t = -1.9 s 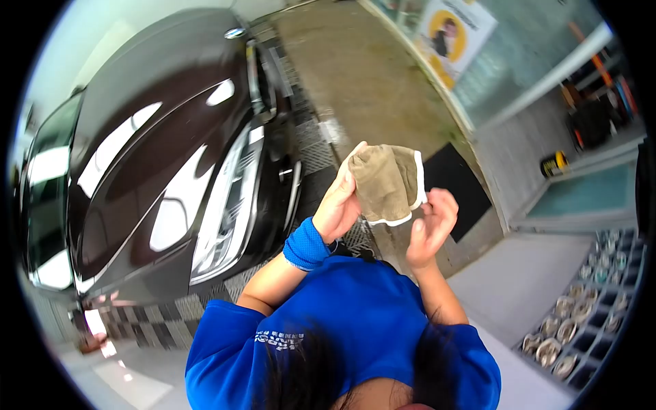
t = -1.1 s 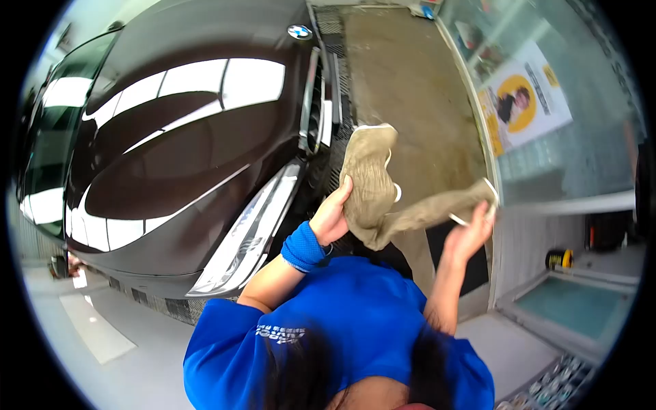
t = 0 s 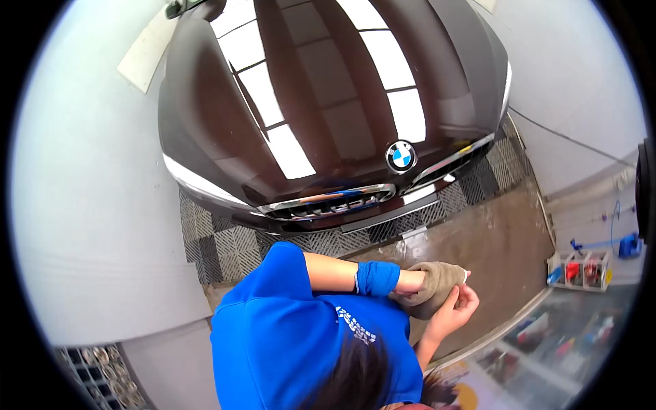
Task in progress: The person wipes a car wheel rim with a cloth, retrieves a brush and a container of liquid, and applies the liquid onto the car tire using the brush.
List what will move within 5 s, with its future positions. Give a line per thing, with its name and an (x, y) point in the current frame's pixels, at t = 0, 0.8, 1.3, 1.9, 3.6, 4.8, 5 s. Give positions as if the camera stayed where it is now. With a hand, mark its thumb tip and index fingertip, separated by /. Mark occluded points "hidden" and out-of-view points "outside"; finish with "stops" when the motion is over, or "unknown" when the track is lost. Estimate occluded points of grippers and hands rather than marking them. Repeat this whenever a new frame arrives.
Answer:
khaki cloth with white trim: (435, 287) (552, 202) (563, 134) (555, 82) (447, 57) stops
left hand: (456, 275)/(468, 280) (548, 191)/(550, 194) (574, 126)/(563, 113) (555, 72)/(546, 66) (488, 68)/(487, 66) stops
right hand: (457, 287)/(459, 286) (566, 201)/(565, 203) (565, 148)/(556, 148) (561, 91)/(558, 89) (446, 60)/(444, 54) (452, 61)/(448, 58) (451, 67)/(449, 61)

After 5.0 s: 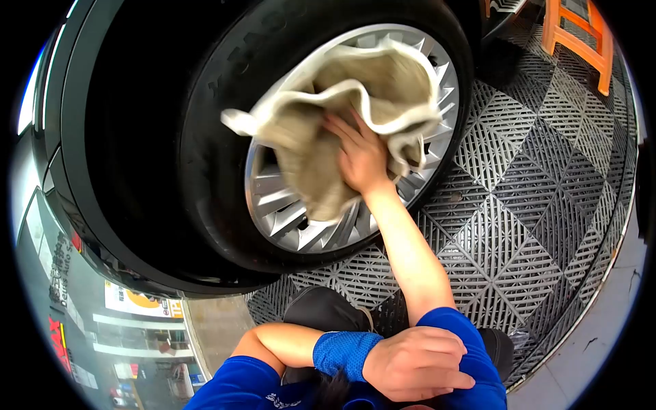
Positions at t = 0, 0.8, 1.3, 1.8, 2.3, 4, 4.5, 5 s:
khaki cloth with white trim: (336, 123) (420, 96) (399, 166) (426, 125) (424, 152) (433, 156) (377, 185) (375, 184)
left hand: (445, 388)/(468, 377) (467, 392)/(478, 388) (467, 367)/(488, 359) (469, 362)/(486, 352) (463, 370)/(486, 360) (458, 366)/(480, 348) (460, 389)/(474, 378) (443, 398)/(455, 389)
right hand: (331, 151)/(321, 122) (386, 82)/(396, 63) (389, 135)/(398, 121) (403, 108)/(411, 98) (403, 119)/(412, 113) (414, 137)/(419, 144) (343, 173)/(354, 165) (327, 190)/(339, 163)

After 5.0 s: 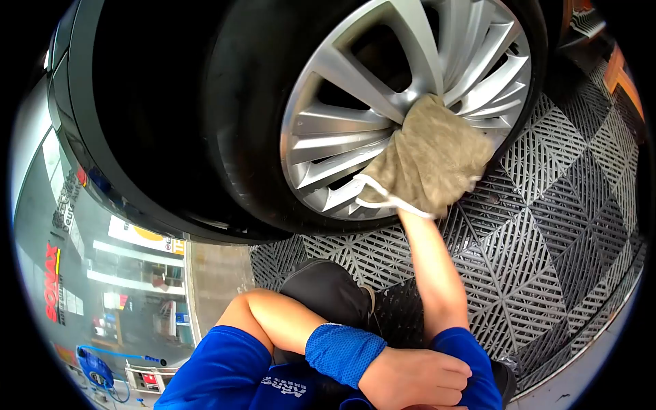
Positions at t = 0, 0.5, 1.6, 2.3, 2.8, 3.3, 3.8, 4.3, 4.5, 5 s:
khaki cloth with white trim: (430, 159) (322, 144) (342, 198) (340, 220) (374, 196) (364, 229) (380, 236) (396, 226) (458, 165) (461, 161)
left hand: outside outside outside outside outside outside outside outside outside/(464, 409) (416, 407)/(437, 408)
right hand: (375, 151)/(395, 125) (287, 140)/(327, 99) (284, 200)/(300, 167) (314, 212)/(322, 189) (351, 184)/(363, 164) (364, 213)/(358, 198) (371, 218)/(356, 204) (389, 203)/(390, 191) (445, 163)/(452, 154) (459, 138)/(469, 135)

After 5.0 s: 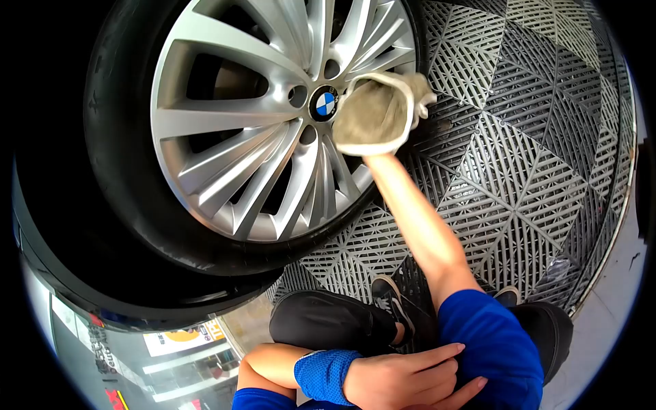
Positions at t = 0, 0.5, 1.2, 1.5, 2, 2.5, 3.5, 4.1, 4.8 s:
khaki cloth with white trim: (379, 113) (422, 117) (385, 150) (399, 145) (371, 159) (391, 166) (364, 173) (357, 222) (348, 178)
left hand: (448, 392)/(476, 383) (446, 389)/(474, 379) (461, 382)/(490, 362) (451, 390)/(489, 361) (441, 409)/(481, 385) (449, 405)/(480, 388) outside/(476, 405) outside outside
right hand: (361, 93)/(373, 83) (393, 101)/(403, 95) (352, 145)/(355, 130) (369, 154)/(376, 134) (353, 137)/(353, 125) (352, 163)/(357, 146) (357, 186)/(358, 163) (362, 204)/(353, 189) (322, 211)/(327, 199)

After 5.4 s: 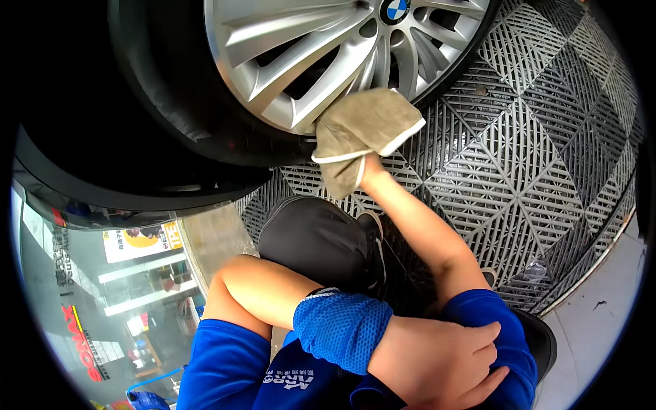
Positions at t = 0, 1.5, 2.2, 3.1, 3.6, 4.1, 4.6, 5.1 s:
khaki cloth with white trim: (362, 133) (402, 101) (402, 105) hidden hidden hidden hidden hidden
left hand: (467, 389)/(500, 368) (496, 332)/(524, 323) (525, 203)/(540, 200) unknown
right hand: (333, 136)/(332, 116) (405, 83)/(390, 70) (433, 121)/(426, 117) unknown

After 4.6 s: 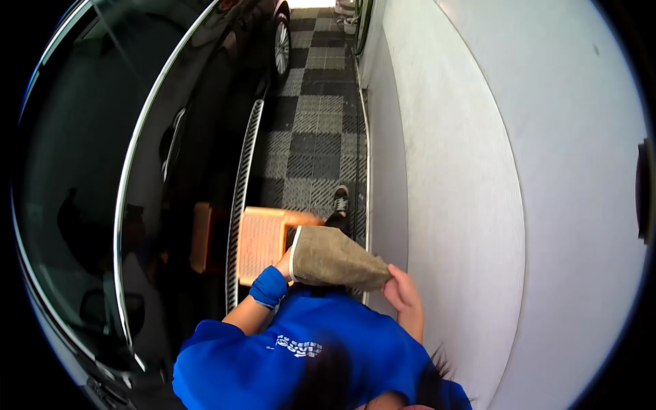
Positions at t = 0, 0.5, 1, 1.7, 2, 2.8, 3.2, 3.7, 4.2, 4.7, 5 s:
khaki cloth with white trim: (334, 260) (359, 82) (344, 31) outside outside outside outside outside outside outside outside
left hand: (318, 241)/(327, 232) (318, 82)/(327, 87) (316, 34)/(313, 33) outside outside outside outside outside outside outside outside
right hand: (392, 262)/(378, 263) (388, 78)/(392, 73) (366, 23)/(367, 18) outside outside outside outside outside outside outside outside

